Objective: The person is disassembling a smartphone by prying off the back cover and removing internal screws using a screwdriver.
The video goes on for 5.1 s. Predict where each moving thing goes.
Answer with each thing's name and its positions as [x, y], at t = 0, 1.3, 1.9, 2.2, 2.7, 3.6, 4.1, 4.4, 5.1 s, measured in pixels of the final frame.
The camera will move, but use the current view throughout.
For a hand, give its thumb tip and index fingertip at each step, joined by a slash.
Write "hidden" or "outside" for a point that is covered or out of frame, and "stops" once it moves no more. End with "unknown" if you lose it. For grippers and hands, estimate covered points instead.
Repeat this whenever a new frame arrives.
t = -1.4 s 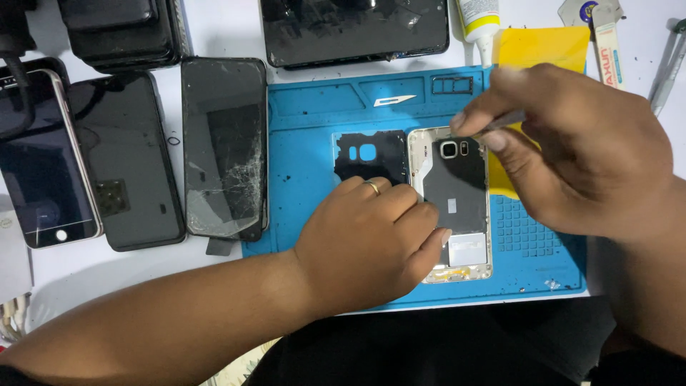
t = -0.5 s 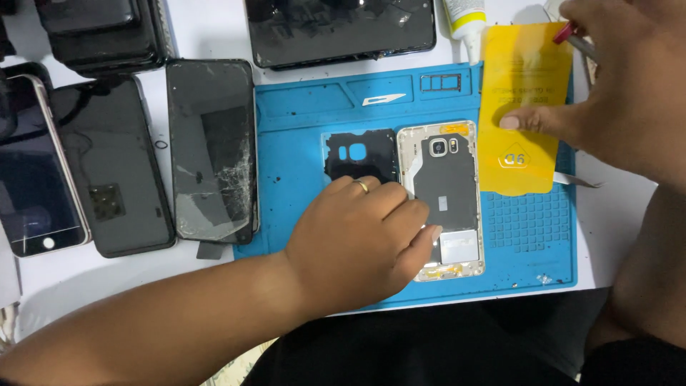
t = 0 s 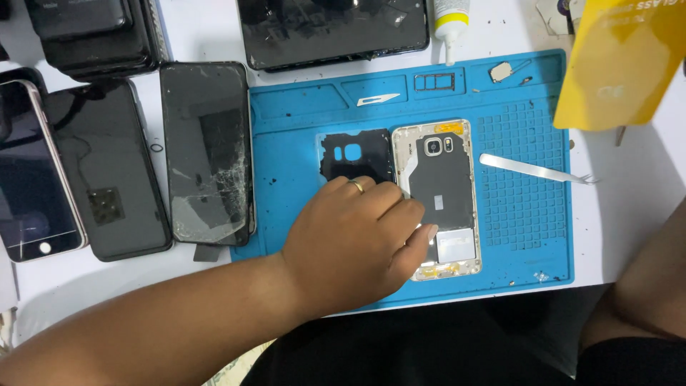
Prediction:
red-capped precision screwdriver: hidden [553, 48] [529, 66] [539, 56] [568, 71] [472, 169] [539, 80] [538, 61] [493, 117]
yellow plastic sheet: [622, 56] [597, 3] stops
small metal phone component: [501, 72] hidden hidden hidden [512, 78] [410, 178] [410, 185] [410, 182] hidden
left hand: [428, 230]/[402, 232] [428, 229]/[401, 233] [428, 229]/[407, 226] [426, 227]/[403, 228] [423, 222]/[418, 215] [403, 197]/[395, 202] [399, 205]/[390, 211] [401, 201]/[391, 209] [394, 172]/[395, 148]
right hand: [560, 32]/[575, 21] [519, 65]/[526, 53] [511, 62]/[532, 49] [506, 71]/[539, 54] [516, 85]/[499, 65] [421, 190]/[405, 156] [494, 91]/[513, 76] [520, 69]/[514, 58] [434, 133]/[438, 118]

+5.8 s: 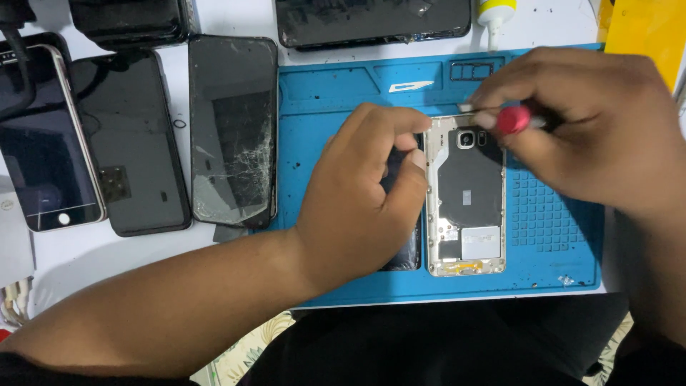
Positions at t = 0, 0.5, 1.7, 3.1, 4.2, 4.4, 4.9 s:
red-capped precision screwdriver: [530, 121] [665, 38] [499, 111] [465, 115] [499, 107] [466, 128] [511, 98]
small metal phone component: hidden [435, 141] [407, 118] [402, 118] [409, 123] [410, 125] [415, 128]
left hand: [409, 159]/[425, 129] [433, 157]/[430, 152] [417, 133]/[399, 138] [417, 134]/[405, 97] [424, 141]/[406, 113] [421, 139]/[406, 115] [425, 146]/[412, 122]
right hand: [479, 124]/[480, 109] [616, 72]/[549, 79] [453, 131]/[478, 96] [464, 127]/[458, 85] [494, 122]/[509, 48] [452, 145]/[482, 110] [501, 113]/[537, 25]

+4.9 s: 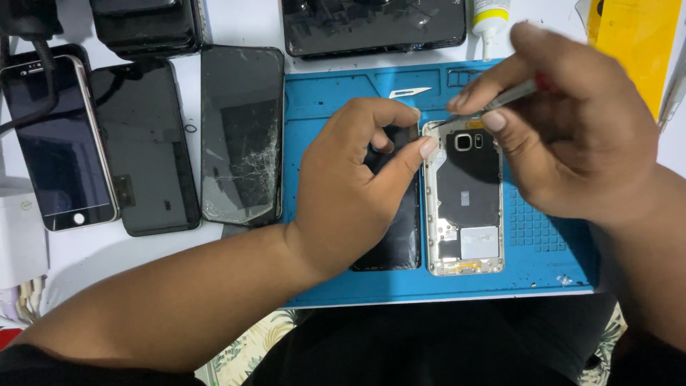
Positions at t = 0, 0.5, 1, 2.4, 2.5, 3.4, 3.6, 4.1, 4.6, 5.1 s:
red-capped precision screwdriver: [502, 101] [559, 59] [572, 63] [536, 78] [527, 84] [458, 124] [477, 118] [468, 119] [541, 71] [545, 70]
small metal phone component: [414, 131] hidden hidden hidden hidden [428, 129] hidden hidden hidden hidden
left hand: [423, 147]/[411, 124] [439, 152]/[429, 148] [438, 145]/[435, 144] [419, 134]/[428, 147] [421, 130]/[429, 130] [416, 133]/[422, 130] [415, 129]/[420, 133] [419, 130]/[421, 130] [432, 139]/[425, 150] [427, 130]/[434, 126]
right hand: [494, 116]/[522, 34] [537, 72]/outside [543, 78]/outside [513, 99]/[547, 33] [504, 103]/[542, 24] [455, 134]/[466, 92] [471, 142]/[483, 67] [465, 126]/[479, 82] [522, 80]/outside [527, 78]/outside

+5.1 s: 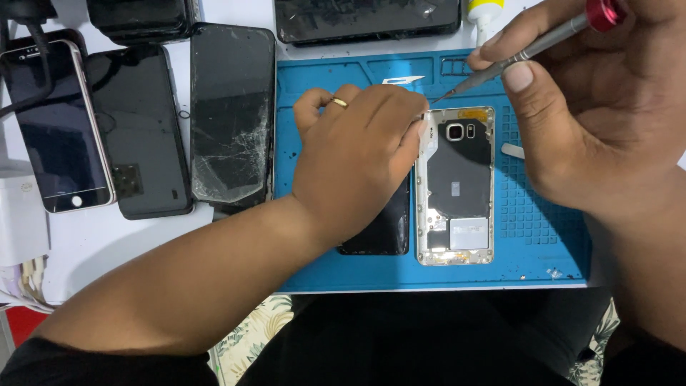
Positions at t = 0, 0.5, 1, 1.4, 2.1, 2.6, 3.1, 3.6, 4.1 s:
red-capped precision screwdriver: [523, 56] [487, 89] [475, 130] [444, 147] [459, 132] [472, 120] [476, 113] [497, 121] [461, 151]
left hand: [415, 119]/[421, 115] [398, 129]/[418, 90] [391, 128]/[408, 120] [397, 123]/[412, 110] [401, 126]/[414, 115] [397, 131]/[423, 107] [414, 128]/[411, 120] [403, 128]/[411, 117] [403, 122]/[413, 105]
right hand: [507, 65]/outside [482, 104]/[523, 10] [473, 158]/[482, 77] [448, 167]/[455, 119] [447, 162]/[430, 146] [467, 123]/[466, 69] [466, 120]/[469, 57] [456, 152]/[447, 137] [449, 165]/[451, 127]

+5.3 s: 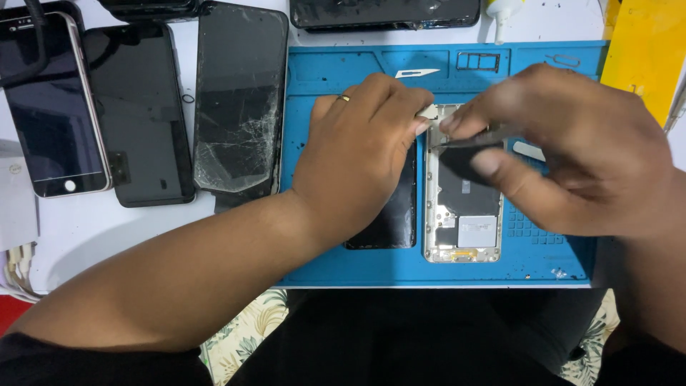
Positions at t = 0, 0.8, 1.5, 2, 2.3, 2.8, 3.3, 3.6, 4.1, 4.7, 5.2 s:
red-capped precision screwdriver: [485, 137] [561, 95] [594, 68] [592, 69] [591, 71] [566, 96] [491, 154] [485, 170] hidden hidden hidden
small metal phone component: [428, 112] [435, 121] [444, 143] [442, 143] [442, 149] [432, 120] [433, 109] stops
left hand: [415, 126]/[431, 113] [420, 130]/[434, 126] [418, 149]/[441, 137] [426, 147]/[441, 146] [431, 144]/[430, 151] [417, 127]/[425, 122] [423, 119]/[424, 126] [420, 121]/[419, 125] [423, 123]/[415, 127] [423, 124]/[441, 98] [404, 122]/[457, 84]
right hand: [481, 158]/[464, 126] [528, 118]/outside [560, 85]/[551, 58] [560, 81]/[553, 54] [559, 84]/[550, 63] [529, 121]/outside [479, 177]/[492, 104] [478, 196]/[475, 138] [449, 189]/[438, 188] [470, 202]/[429, 205] [479, 195]/[434, 191]

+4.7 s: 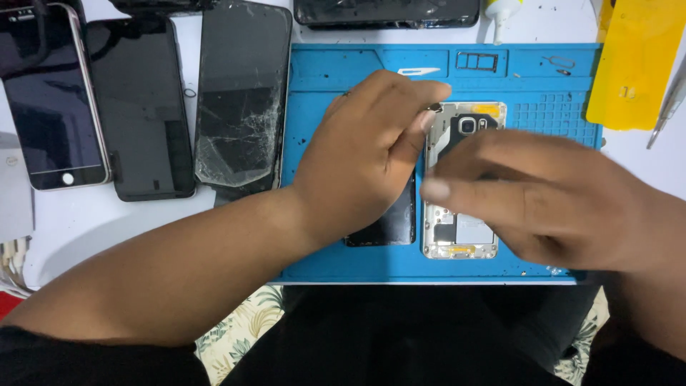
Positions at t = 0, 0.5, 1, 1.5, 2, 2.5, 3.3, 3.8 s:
red-capped precision screwdriver: hidden hidden hidden [446, 174] [485, 166] [455, 171] [515, 148] [592, 109]
small metal phone component: [434, 107] [435, 103] [436, 99] [437, 94] [442, 105] [444, 121] [437, 125] hidden
left hand: [426, 118]/[443, 93] [408, 115]/[461, 78] [416, 103]/[445, 69] [435, 110]/[435, 93] [436, 120]/[431, 120] [431, 128]/[454, 107] [439, 140]/[450, 115] [434, 173]/[436, 185]
right hand: [471, 195]/[432, 195] [479, 188]/[438, 181] [482, 200]/[454, 174] [456, 206]/[454, 181] [481, 179]/[461, 139] [466, 203]/[462, 181] [513, 158]/[525, 96] [575, 114]/[543, 112]

